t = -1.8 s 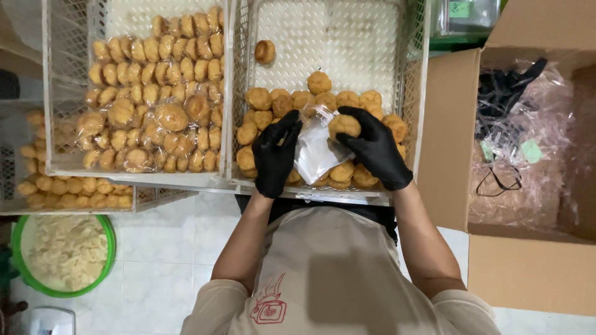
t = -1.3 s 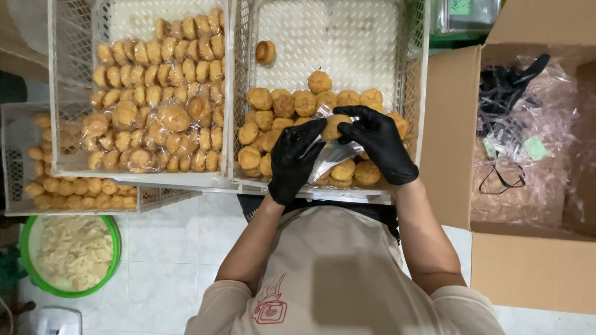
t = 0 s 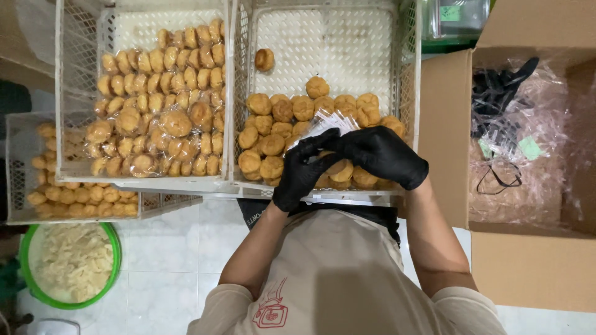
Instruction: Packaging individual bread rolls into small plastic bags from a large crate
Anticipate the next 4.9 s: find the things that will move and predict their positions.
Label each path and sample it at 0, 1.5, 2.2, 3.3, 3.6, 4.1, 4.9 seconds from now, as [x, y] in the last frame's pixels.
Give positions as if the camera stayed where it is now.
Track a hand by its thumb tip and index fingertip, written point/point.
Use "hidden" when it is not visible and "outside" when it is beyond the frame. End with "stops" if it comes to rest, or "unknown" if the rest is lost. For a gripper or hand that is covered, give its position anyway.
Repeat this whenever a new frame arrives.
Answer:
golden bread roll: hidden [347, 166] [339, 149] [171, 142] [121, 140] stops
browned bread roll: [264, 61] [264, 61] [264, 61] [264, 61] [259, 69] [335, 139] [323, 121]
small clear plastic bag: [328, 151] [350, 162] [342, 146] [165, 141] [121, 140] stops
left hand: [347, 157]/[334, 135] [360, 165]/[362, 134] [336, 127]/[344, 116] [220, 126]/[149, 113] [301, 145]/[260, 113] [320, 124]/[314, 111] [318, 139]/[302, 119]
right hand: [342, 153]/[335, 145] [420, 122]/[428, 116] [369, 141]/[370, 133] [273, 66]/[278, 60] [258, 70]/[265, 58] [333, 138]/[326, 117] [324, 131]/[327, 115]

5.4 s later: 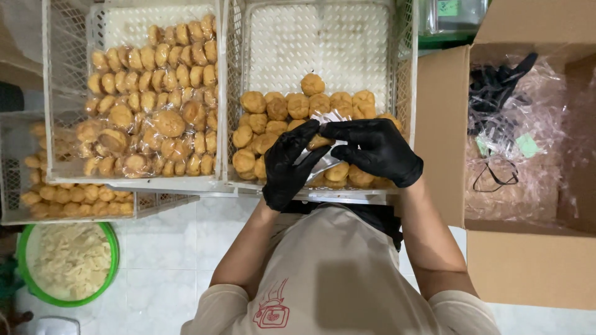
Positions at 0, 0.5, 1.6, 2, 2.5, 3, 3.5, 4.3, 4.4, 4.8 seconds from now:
browned bread roll: [319, 141] [314, 154] [335, 155] [331, 148] [321, 153] [232, 126] [146, 100] stops
golden bread roll: [313, 85] [313, 85] [313, 85] [313, 85] [313, 85] [310, 85] [306, 85] [345, 125] [351, 114] [335, 124]
small clear plastic bag: [318, 141] [320, 152] [336, 155] [334, 147] [321, 153] [233, 127] [146, 100] stops
left hand: [333, 152]/[319, 131] [331, 152]/[323, 130] [333, 139]/[341, 123] [326, 122]/[333, 116] [312, 142]/[306, 132] [225, 136]/[163, 105] [310, 132]/[302, 119] [297, 123]/[294, 117] [300, 124]/[296, 116] [321, 143]/[325, 131]
right hand: [329, 148]/[324, 136] [345, 147]/[340, 152] [548, 90]/[548, 77] [352, 150]/[355, 136] [328, 141]/[323, 132] [307, 90]/[311, 77] [307, 94]/[306, 78] [344, 127]/[344, 104] [350, 117]/[354, 92] [340, 110]/[346, 109]

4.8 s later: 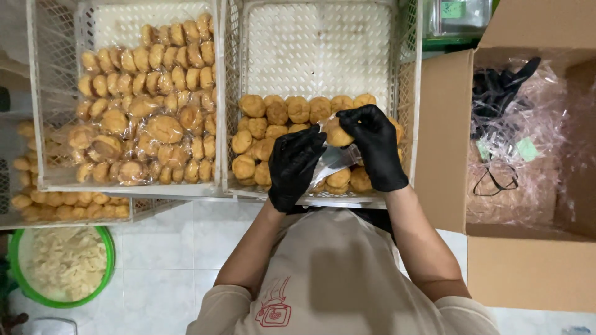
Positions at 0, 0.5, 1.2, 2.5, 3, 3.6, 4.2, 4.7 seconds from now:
golden bread roll: [339, 132] [328, 132] [332, 152] [341, 173] [340, 160] [339, 149] [268, 141] [165, 109]
small clear plastic bag: [328, 131] [320, 137] [329, 152] [341, 166] [340, 157] [340, 144] [269, 141] [165, 109]
left hand: [324, 151]/[328, 139] [324, 146]/[310, 130] [330, 157]/[329, 135] [354, 163]/[351, 131] [344, 150]/[345, 122] [326, 139]/[332, 121] [263, 154]/[243, 118] [326, 141]/[304, 110]
right hand: [344, 118]/[350, 116] [332, 144]/[338, 120] [340, 158]/[335, 147] [354, 138]/[366, 133] [542, 104]/[548, 88] [351, 147]/[357, 127] [332, 115]/[324, 114] [349, 102]/[360, 91]

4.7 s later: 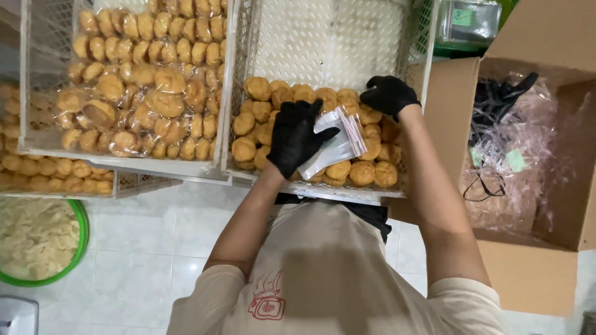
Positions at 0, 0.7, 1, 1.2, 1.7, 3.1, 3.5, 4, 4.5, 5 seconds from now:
golden bread roll: [372, 96] [341, 137] [341, 135] [356, 113] [353, 112] [348, 165] [362, 164] [362, 166] [360, 159] [360, 160]
small clear plastic bag: hidden [323, 125] [318, 123] [323, 104] [342, 112] [351, 158] [370, 156] [369, 159] [366, 155] [365, 156]
thin adhesive backing strip: hidden hidden hidden hidden hidden hidden [393, 132] [423, 131] [432, 143] hidden
left hand: [336, 132]/[317, 99] [325, 122]/[319, 115] [311, 119]/[301, 115] [318, 117]/[313, 114] [334, 121]/[334, 119] [358, 153]/[355, 128] [377, 162]/[375, 126] [373, 163]/[374, 131] [367, 157]/[369, 124] [369, 150]/[369, 123]
right hand: [358, 98]/[369, 89] [343, 129]/[337, 112] [340, 127]/[339, 114] [358, 110]/[363, 95] [367, 107]/[373, 103] [357, 130]/[367, 129] [395, 135]/[404, 132] [435, 118]/[444, 115] [452, 129]/[446, 119] [549, 126]/[554, 123]

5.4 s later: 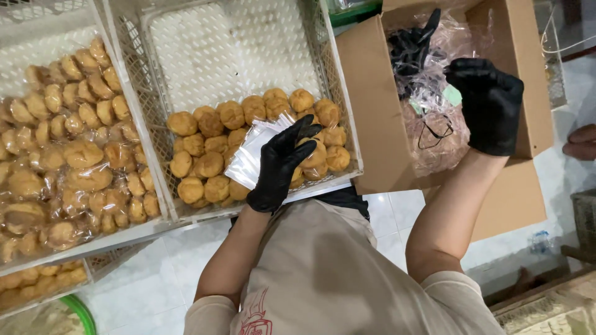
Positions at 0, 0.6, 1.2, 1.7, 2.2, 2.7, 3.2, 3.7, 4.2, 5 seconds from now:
golden bread roll: [312, 153] [335, 150] [349, 149] [343, 154] [398, 118] [467, 115] [501, 100] [475, 104] [471, 117] [328, 138]
small clear plastic bag: [314, 150] [338, 147] [351, 148] [348, 151] [323, 127] hidden hidden hidden hidden hidden
small clear plastic bag: hidden hidden hidden hidden hidden hidden [255, 146] [279, 142] [308, 143] [318, 145]
left hand: [314, 144]/[309, 117] [338, 140]/[336, 114] [360, 157]/[352, 118] [364, 165]/[351, 125] [322, 140]/[308, 117] [269, 138]/[247, 124] [234, 134]/[235, 121] [280, 145]/[274, 129] [297, 146]/[300, 133] [322, 158]/[304, 133]
right hand: [489, 90]/[462, 71] [485, 84]/[492, 58] [371, 136]/[367, 122] [345, 165]/[341, 142] [400, 118]/[395, 100] [470, 118]/[475, 114] [485, 106]/[508, 104] [473, 108]/[490, 104] [473, 127]/[499, 92] [324, 145]/[338, 125]

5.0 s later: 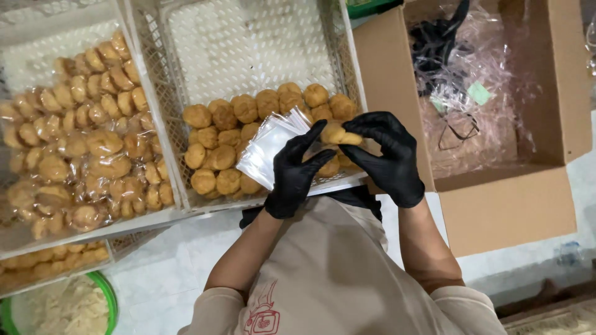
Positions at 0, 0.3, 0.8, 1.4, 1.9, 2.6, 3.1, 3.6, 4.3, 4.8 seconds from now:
golden bread roll: [341, 135] [326, 137] [319, 152] [323, 162] [333, 170] [317, 149] [315, 161] [241, 182] [106, 184] [106, 184]
golden bread roll: [292, 101] [292, 101] [292, 101] [292, 101] [292, 101] [292, 101] [292, 101] [292, 101] [289, 104] [300, 121]
small clear plastic bag: [331, 141] [320, 142] [319, 152] [323, 156] [332, 166] [319, 147] [318, 155] [239, 182] [106, 184] [106, 184]
left hand: [335, 155]/[317, 129] [332, 159]/[318, 132] [333, 157]/[319, 138] [335, 150]/[324, 127] [335, 157]/[335, 133] [305, 137]/[306, 117] [302, 152]/[309, 135] [234, 185]/[216, 172] [270, 136]/[261, 127] [260, 135]/[252, 130]
right hand: [337, 142]/[352, 122] [331, 145]/[333, 128] [340, 150]/[331, 140] [330, 132]/[332, 118] [333, 141]/[335, 129] [472, 102]/[486, 81] [336, 148]/[343, 131] [310, 141]/[299, 141] [288, 110]/[290, 80] [309, 114]/[304, 95]

